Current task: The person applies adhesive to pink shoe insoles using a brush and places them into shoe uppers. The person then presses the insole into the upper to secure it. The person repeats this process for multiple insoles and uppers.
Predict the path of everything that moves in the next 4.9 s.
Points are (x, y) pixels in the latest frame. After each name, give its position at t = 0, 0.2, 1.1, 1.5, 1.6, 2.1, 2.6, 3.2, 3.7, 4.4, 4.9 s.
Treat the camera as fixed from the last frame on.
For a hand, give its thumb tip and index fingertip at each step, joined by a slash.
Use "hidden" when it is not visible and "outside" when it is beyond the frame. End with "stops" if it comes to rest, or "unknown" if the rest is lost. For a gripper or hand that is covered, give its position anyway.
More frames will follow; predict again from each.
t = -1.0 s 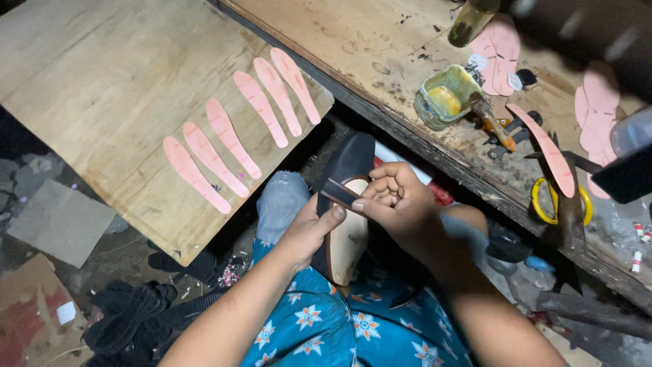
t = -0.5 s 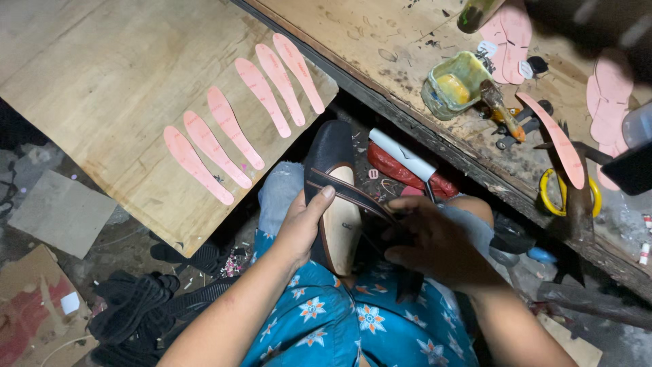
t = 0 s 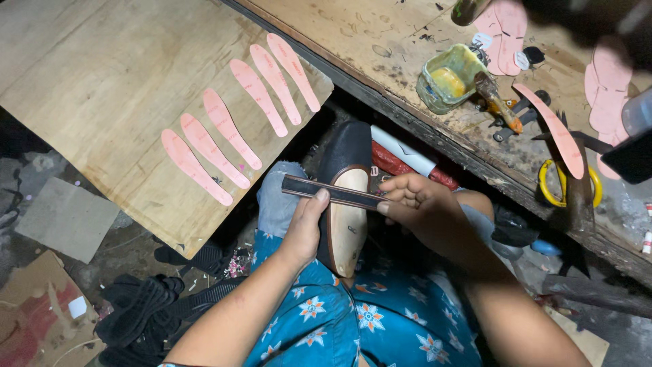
black shoe upper on a wooden last: (344, 199) (346, 201) (337, 200) (336, 202) (342, 204) (368, 198) (366, 179) (363, 199) (379, 220) (378, 210) (359, 183)
black leather strap with brown edges: (341, 195) (341, 197) (342, 203) (335, 207) (341, 210) (353, 205) (368, 189) (362, 204) (372, 235) hidden hidden
left hand: (322, 192)/(343, 190) (324, 194)/(344, 190) (308, 186)/(349, 196) (323, 195)/(359, 206) (318, 190)/(363, 207) (354, 203)/(368, 200) (357, 184)/(364, 179) (332, 189)/(372, 209) (343, 215)/(379, 236) (365, 238)/(377, 183) (333, 213)/(327, 172)
right hand: (384, 209)/(382, 193) (381, 211)/(381, 197) (374, 210)/(371, 196) (366, 216)/(363, 202) (363, 217)/(360, 205) (411, 178)/(411, 155) (402, 209)/(406, 192) (391, 221)/(396, 207) (386, 218)/(389, 192) (390, 194)/(395, 171) (368, 208)/(350, 196)

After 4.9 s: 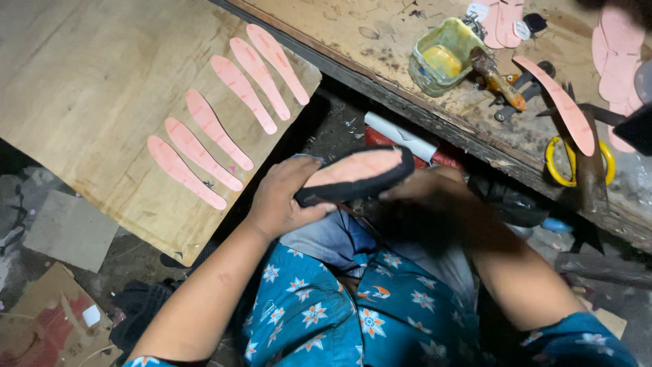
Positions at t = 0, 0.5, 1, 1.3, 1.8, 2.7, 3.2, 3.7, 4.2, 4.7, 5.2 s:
black shoe upper on a wooden last: (354, 175) (355, 189) (378, 218) (365, 215) (367, 211) (370, 212) (371, 213) (369, 213) (365, 215) (365, 213) (361, 211)
black leather strap with brown edges: hidden hidden (378, 173) (367, 200) (368, 193) (366, 197) (367, 198) (366, 199) (361, 202) stops
left hand: (329, 209)/(320, 167) (325, 219)/(314, 175) (353, 240)/(352, 198) (358, 240)/(352, 189) (359, 241)/(362, 186) (359, 236)/(363, 198) (360, 237)/(364, 200) (360, 236)/(364, 201) (360, 238)/(353, 210) (362, 235)/(361, 226) (360, 230)/(360, 223)
right hand: (366, 201)/(346, 189) (375, 200)/(366, 193) (373, 158)/(373, 147) (372, 202)/(369, 193) (381, 199)/(379, 191) (378, 201)/(373, 191) (376, 200)/(373, 188) (374, 201)/(374, 188) (364, 205)/(366, 190) stops

